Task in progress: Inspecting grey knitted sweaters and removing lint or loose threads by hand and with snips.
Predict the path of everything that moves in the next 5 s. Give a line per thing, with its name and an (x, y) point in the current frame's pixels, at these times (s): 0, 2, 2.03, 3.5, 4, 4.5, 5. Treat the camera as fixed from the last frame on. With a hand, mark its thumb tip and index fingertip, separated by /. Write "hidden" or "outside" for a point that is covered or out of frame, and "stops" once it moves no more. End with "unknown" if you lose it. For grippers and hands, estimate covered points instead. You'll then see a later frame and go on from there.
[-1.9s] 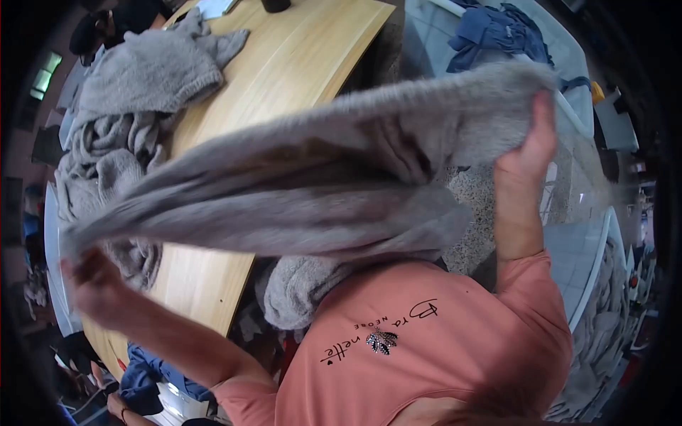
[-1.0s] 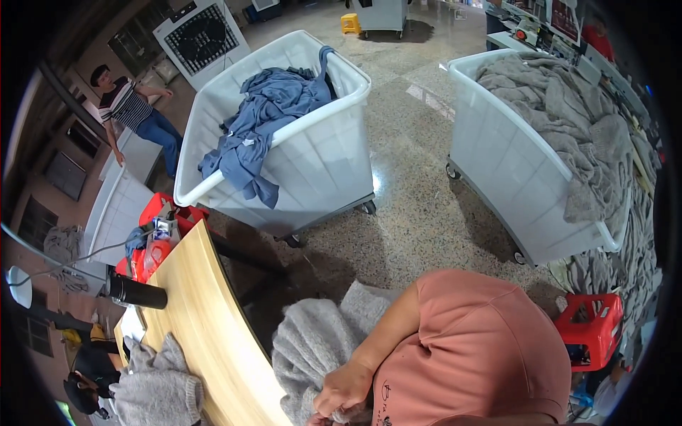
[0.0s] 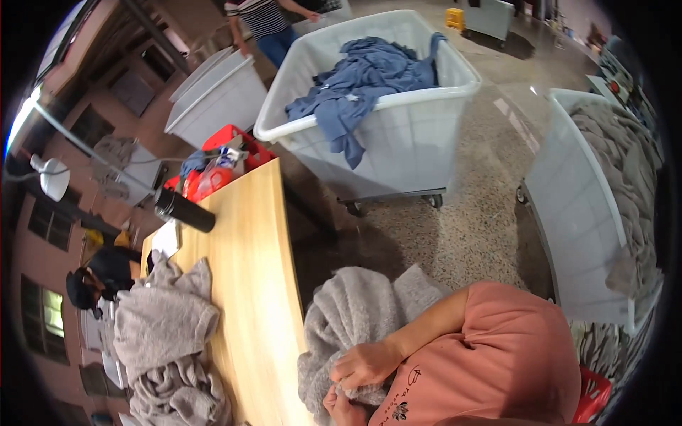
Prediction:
grey knitted sweater: (350, 325) (347, 340) (348, 340) (369, 313) (358, 347) (355, 339) (358, 319)
left hand: (352, 391)/(346, 382) (351, 388)/(341, 380) (350, 388)/(342, 380) (342, 400)/(341, 399) (352, 413)/(349, 415) (352, 416)/(353, 420) (344, 381)/(344, 385)
right hand: (355, 388)/(356, 384) (354, 374)/(351, 370) (354, 374)/(350, 369) (362, 355)/(346, 359) (369, 339)/(358, 341) (362, 341)/(350, 345) (365, 332)/(354, 336)

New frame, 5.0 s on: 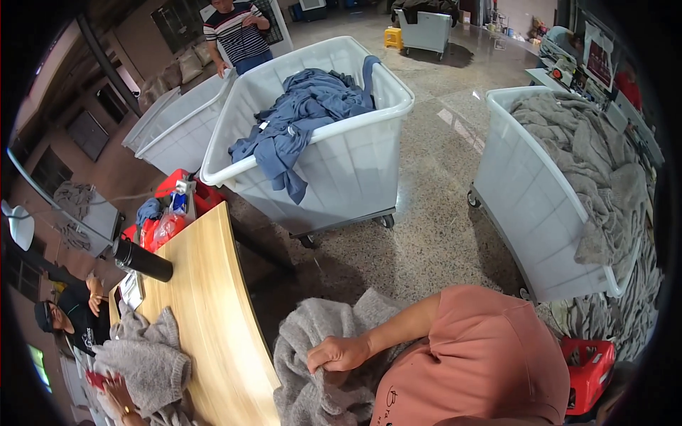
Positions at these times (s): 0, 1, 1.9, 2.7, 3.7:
grey knitted sweater: (318, 357) (313, 365) (312, 363) (311, 373) (311, 374)
left hand: (318, 414)/(319, 419) (317, 425)/outside (332, 415)/(326, 413) (327, 415)/(329, 415) (323, 419)/(326, 418)
right hand: (327, 368)/(317, 373) (362, 414)/(364, 407) (341, 412)/(337, 410) (342, 407)/(338, 403) (334, 408)/(331, 405)

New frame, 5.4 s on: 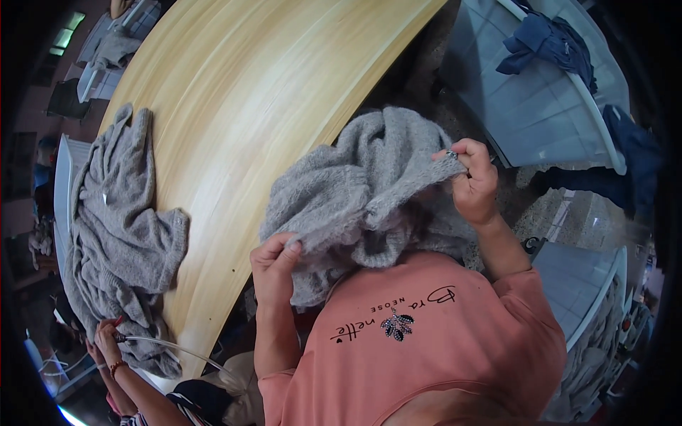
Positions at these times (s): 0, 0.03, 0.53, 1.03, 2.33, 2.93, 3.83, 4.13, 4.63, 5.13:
grey knitted sweater: (357, 197) (357, 198) (352, 195) (355, 182) (371, 182) (350, 183) (361, 175) (357, 180) (384, 170) (363, 174)
left hand: (307, 246)/(307, 242) (299, 244)/(301, 239) (319, 250)/(318, 244) (355, 219)/(352, 228) (344, 235)/(347, 233) (359, 224)/(364, 223) (345, 224)/(347, 218) (342, 219)/(346, 216) (335, 222)/(343, 221) (343, 220)/(348, 215)
right hand: (458, 162)/(453, 149) (454, 161)/(449, 149) (447, 177)/(441, 169) (381, 276)/(376, 272) (476, 152)/(469, 140) (380, 236)/(377, 230) (370, 215)/(363, 212) (377, 217)/(373, 215) (366, 212)/(356, 206) (370, 214)/(368, 205)

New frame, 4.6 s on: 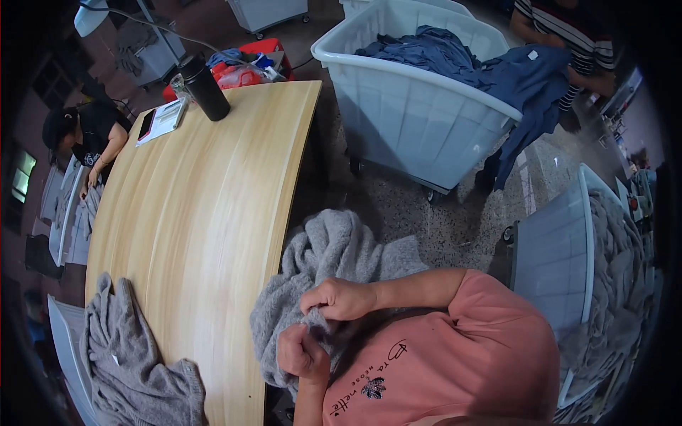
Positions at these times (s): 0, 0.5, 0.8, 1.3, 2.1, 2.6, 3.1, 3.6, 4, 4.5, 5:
grey knitted sweater: (318, 277) (302, 288) (300, 303) (281, 319) (298, 317) (291, 312) (299, 309) (304, 309) (308, 306) (298, 298) (299, 295)
left hand: (301, 330)/(305, 327) (305, 327)/(306, 322) (274, 339)/(263, 327) (208, 409)/(203, 396) (272, 332)/(278, 346) (312, 333)/(311, 330) (274, 340)/(276, 336) (249, 351)/(256, 347) (245, 354)/(251, 348) (310, 328)/(309, 326) (308, 331)/(307, 323)
right hand: (320, 313)/(310, 312) (322, 314)/(315, 309) (334, 262)/(321, 262) (351, 269)/(338, 273) (302, 331)/(296, 329) (300, 322)/(303, 325) (332, 310)/(324, 302) (345, 282)/(330, 281) (362, 283)/(354, 285) (332, 338)/(323, 338) (328, 331)/(319, 327)

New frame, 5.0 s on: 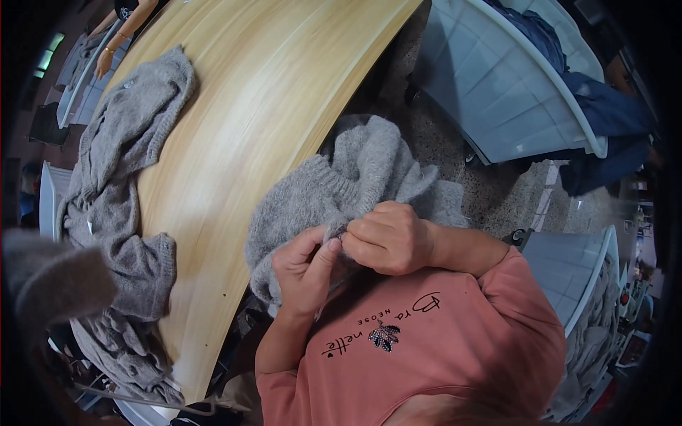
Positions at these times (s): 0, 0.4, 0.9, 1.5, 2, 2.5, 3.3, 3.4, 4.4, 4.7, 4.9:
grey knitted sweater: (341, 192) (341, 186) (337, 197) (332, 197) (333, 201) (331, 203) (328, 205) (327, 205) (326, 209) (336, 209) (347, 221)
left hand: (334, 241)/(335, 231) (328, 245)/(328, 232) (324, 239)/(330, 231) (320, 237)/(325, 236) (324, 249)/(325, 245) (333, 255)/(329, 256) (331, 250)/(331, 256) (331, 249)/(330, 256) (348, 256)/(346, 255) (364, 266)/(371, 258) (401, 294)/(416, 289)
right hand: (359, 250)/(352, 240) (353, 235)/(334, 227) (354, 243)/(348, 235) (350, 249)/(346, 239) (358, 244)/(351, 238) (361, 254)/(355, 249) (355, 258)/(351, 244) (355, 258)/(351, 244) (369, 238)/(361, 228) (389, 254)/(375, 243) (409, 227)/(387, 199)

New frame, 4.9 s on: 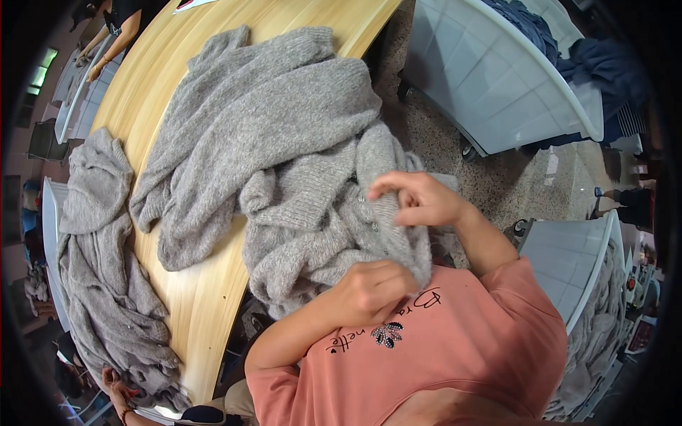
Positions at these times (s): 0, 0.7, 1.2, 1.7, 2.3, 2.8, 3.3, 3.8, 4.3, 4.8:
grey knitted sweater: (336, 218) (517, 154) (429, 218) (331, 246) (254, 317) stops
grey knitted sweater: (253, 125) (253, 125) (253, 125) (253, 125) (176, 172) (179, 190) (214, 195) (260, 185) (271, 183) (248, 179)
left hand: (394, 289)/(408, 283) (460, 50)/(450, 22) (92, 361)/(76, 291) (254, 353)/(258, 343) (193, 247)/(175, 238) (226, 263)/(197, 259) (198, 292)/(191, 288) (283, 238)/(278, 235) (283, 244)/(281, 225) (274, 237)/(270, 225)
right hand: (399, 222)/(375, 195) (418, 251)/(421, 220) (486, 224)/(477, 198) (346, 223)/(350, 199) (298, 205)/(287, 196) (203, 154)/(177, 142) (400, 221)/(387, 218) (264, 175)/(266, 169) (327, 276)/(299, 260) (299, 243)/(277, 234)

